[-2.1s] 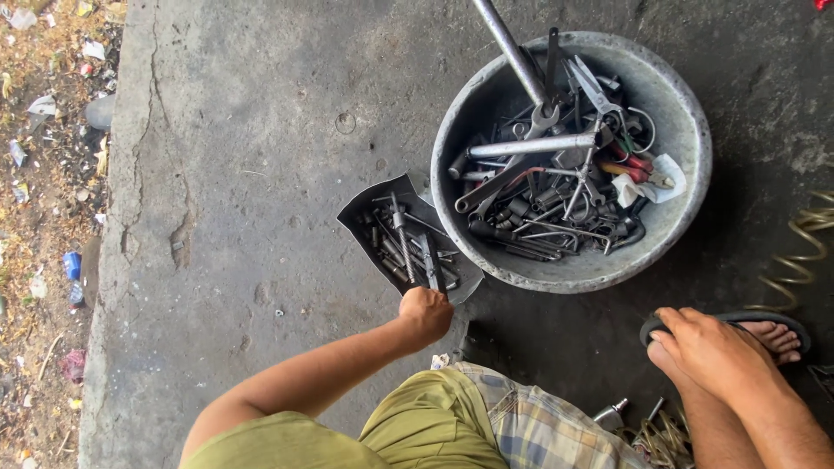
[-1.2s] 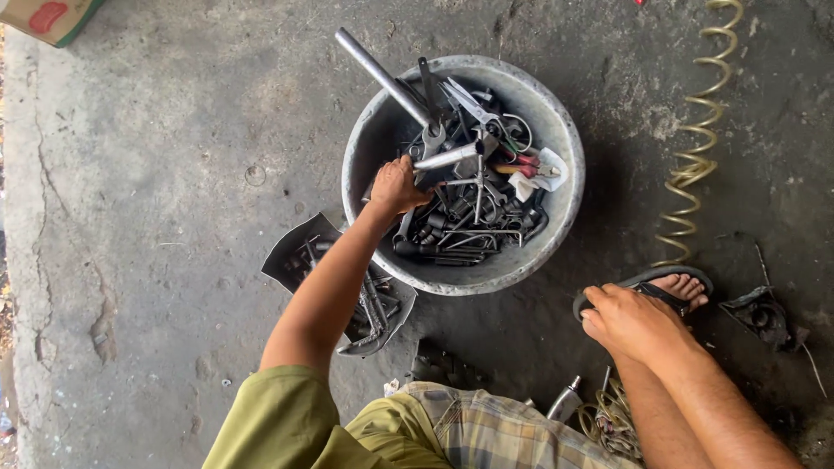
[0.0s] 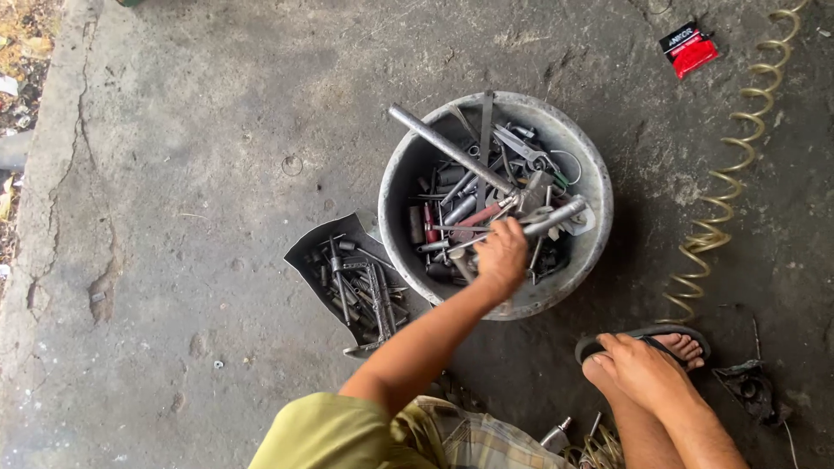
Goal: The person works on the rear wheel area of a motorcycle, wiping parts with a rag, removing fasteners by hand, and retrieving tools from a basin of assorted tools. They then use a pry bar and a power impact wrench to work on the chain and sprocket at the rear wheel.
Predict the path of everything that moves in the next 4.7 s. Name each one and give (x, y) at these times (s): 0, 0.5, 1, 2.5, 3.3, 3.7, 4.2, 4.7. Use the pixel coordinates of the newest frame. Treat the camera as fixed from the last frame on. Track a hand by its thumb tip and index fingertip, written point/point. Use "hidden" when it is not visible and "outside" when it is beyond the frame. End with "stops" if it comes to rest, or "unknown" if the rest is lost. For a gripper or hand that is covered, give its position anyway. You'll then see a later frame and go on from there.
metal-handled hammer: (463, 156) (503, 216) stops
steel pipe socket wrench: (537, 224) (411, 186) (437, 165) (435, 223) stops
left hand: (510, 239)/(504, 229) (395, 229)/(398, 214) (404, 172)/(403, 161) (378, 303)/(392, 289) (456, 239)/(446, 231) (458, 285)/(459, 262) (438, 326)/(439, 316) (424, 343)/(426, 340)
right hand: (602, 360)/(607, 343) (604, 356)/(610, 345) (605, 365)/(610, 348) (589, 364)/(590, 350) (593, 373)/(593, 357) (602, 379)/(602, 365) (602, 380)/(601, 366) (595, 387)/(595, 374)

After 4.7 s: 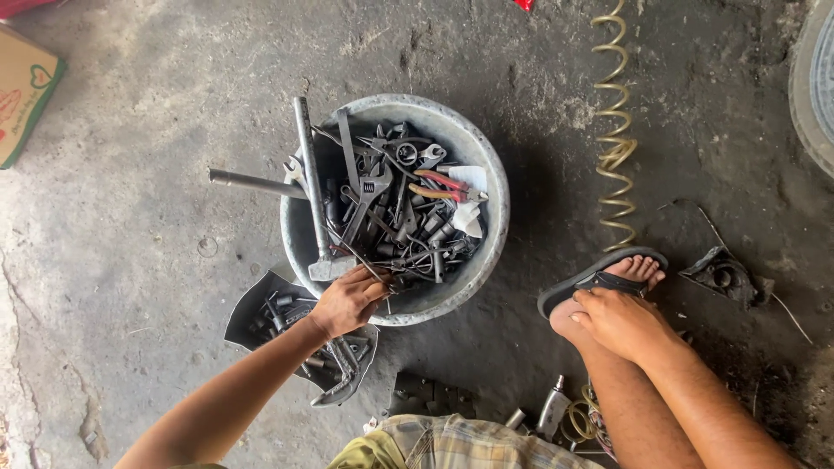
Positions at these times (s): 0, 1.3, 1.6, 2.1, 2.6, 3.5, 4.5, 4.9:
red and yellow handled pliers: (446, 188) (427, 227) (450, 249) (427, 252) stops
white plastic wrapper: (468, 199) hidden (453, 285) (442, 392) (416, 345) (448, 344) stops
left hand: (387, 292)/(389, 289) (422, 262)/(422, 265) (418, 277)/(449, 254) (452, 363)/(441, 364) (421, 302)/(414, 301) (459, 300)/(463, 271) (445, 113)/(448, 88) (466, 144)/(450, 119)
right hand: (579, 317)/(581, 304) (582, 309)/(588, 297) (585, 307)/(590, 296) (591, 305)/(598, 290) (592, 307)/(593, 293) (606, 305)/(616, 293) (618, 325)/(620, 306) (596, 325)/(601, 308)

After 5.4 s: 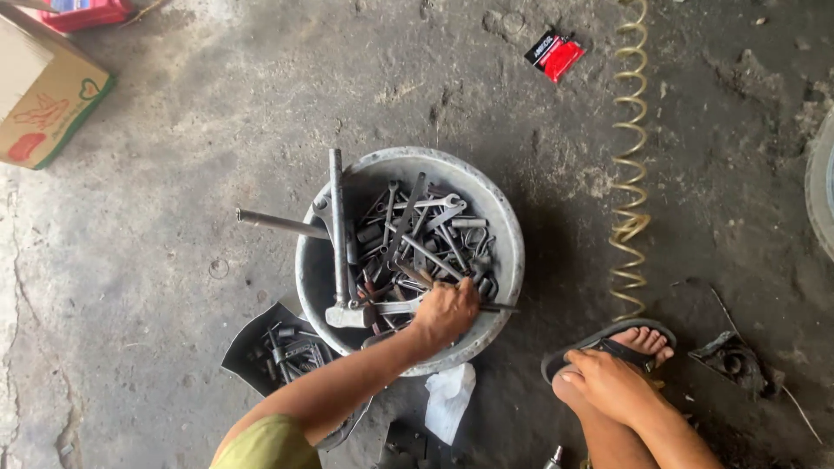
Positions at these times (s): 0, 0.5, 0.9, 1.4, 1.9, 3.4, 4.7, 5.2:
adjustable wrench: (404, 307) (417, 282) (417, 282) (417, 282) hidden hidden hidden hidden
yellow coiled air hose: (629, 228) (629, 228) (629, 228) (629, 228) (629, 228) outside outside outside
left hand: (461, 301)/(460, 292) (470, 280)/(488, 271) (399, 180)/(394, 184) (371, 147)/(367, 150) unknown
right hand: (572, 376)/(572, 361) (577, 381)/(577, 363) (581, 387)/(583, 374) (687, 363)/(689, 353) outside outside outside outside

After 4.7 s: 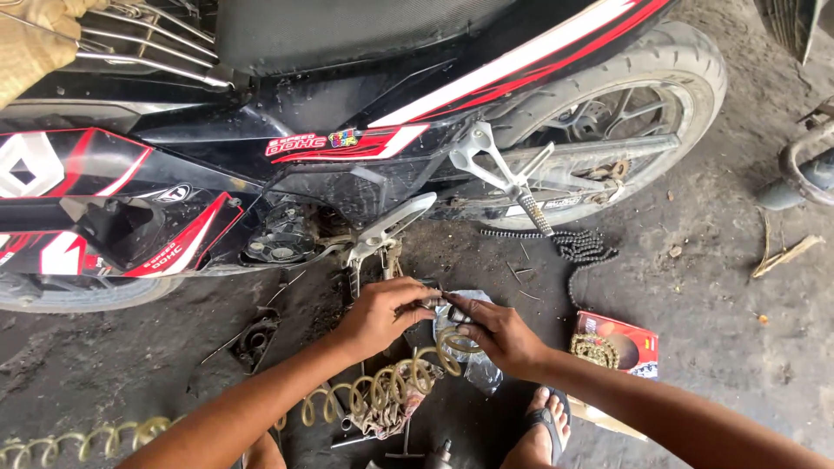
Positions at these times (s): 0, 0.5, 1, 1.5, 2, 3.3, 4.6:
yellow coiled air hose: (358, 393) (368, 397) (412, 422) (432, 402) (427, 384) (344, 347) (463, 389)
metal tire air chuck: (427, 302) (447, 328) hidden hidden hidden (436, 330) (614, 378)
wheelbarrow: (811, 163) (811, 163) (811, 163) (811, 163) (811, 163) outside outside
left hand: (434, 315)/(435, 300) (441, 336)/(447, 315) (473, 355)/(491, 382) (529, 350)/(537, 336) (483, 321)/(488, 330) (442, 336)/(444, 337) (675, 351)/(674, 299)
right hand: (462, 329)/(451, 303) (454, 342)/(453, 326) (426, 414)/(423, 391) (481, 393)/(470, 372) (497, 351)/(484, 317) (639, 300)/(682, 312) (617, 383)/(600, 373)

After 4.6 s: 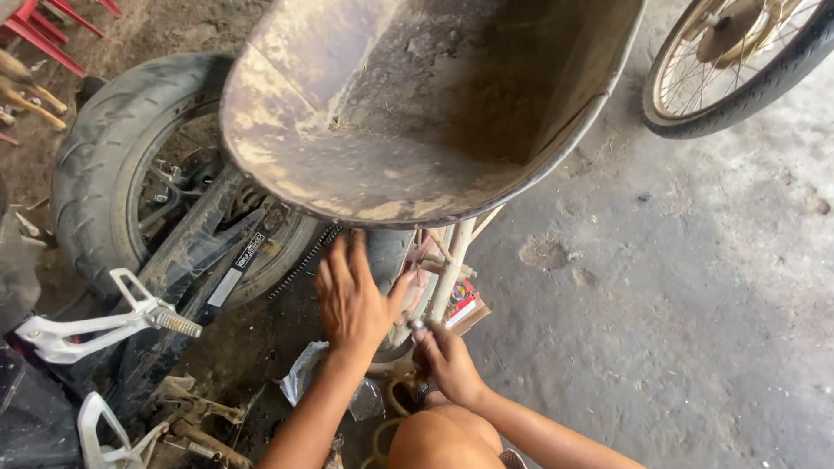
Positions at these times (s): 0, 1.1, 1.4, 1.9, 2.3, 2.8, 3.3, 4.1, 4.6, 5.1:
yellow coiled air hose: (391, 417) (413, 389) (426, 402) (386, 401) (364, 404) stops
metal tire air chuck: (418, 327) (439, 291) (438, 329) hidden hidden hidden hidden hidden hidden hidden
wheelbarrow: (424, 130) (465, 124) (463, 128) (427, 132) (400, 136) (393, 147) (393, 147) (398, 144) (400, 141) (395, 146)
left hand: (413, 272)/(365, 241) (388, 248)/(351, 267) (390, 248)/(356, 258) (392, 257)/(354, 230) (388, 261)/(363, 241) (387, 261)/(361, 242) (384, 264)/(360, 246) stops
right hand: (419, 332)/(410, 333) (440, 304)/(433, 287) (443, 340)/(436, 322) (417, 314)/(418, 310) (392, 286)/(398, 298) (389, 293)/(400, 299) stops

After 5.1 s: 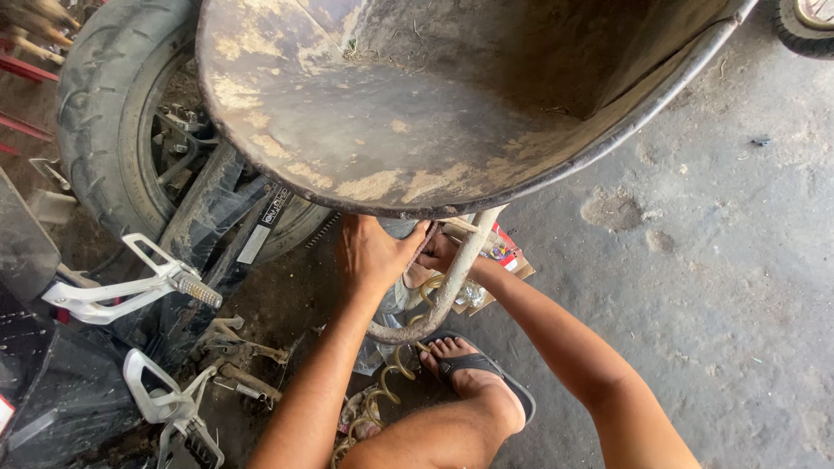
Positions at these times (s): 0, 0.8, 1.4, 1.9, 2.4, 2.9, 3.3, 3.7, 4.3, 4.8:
yellow coiled air hose: (391, 375) (396, 374) (396, 374) (398, 372) (430, 365) (442, 362) (424, 369) (418, 372) stops
wheelbarrow: (443, 104) (429, 97) (431, 94) (433, 89) (412, 85) (404, 96) (402, 102) (405, 112) (409, 107) (408, 102)
left hand: (421, 230)/(384, 209) (420, 229)/(384, 209) (423, 229)/(383, 208) (425, 226)/(383, 210) (420, 224)/(361, 207) (421, 230)/(367, 208) (425, 231)/(367, 216) stops
right hand: (416, 257)/(429, 263) (415, 258)/(431, 266) (413, 257)/(427, 265) (417, 257)/(431, 264) (452, 291)/(448, 291) (457, 301)/(455, 300) (433, 261)/(430, 258) (422, 257)/(423, 267) (415, 265)/(425, 273) (416, 263)/(428, 271)

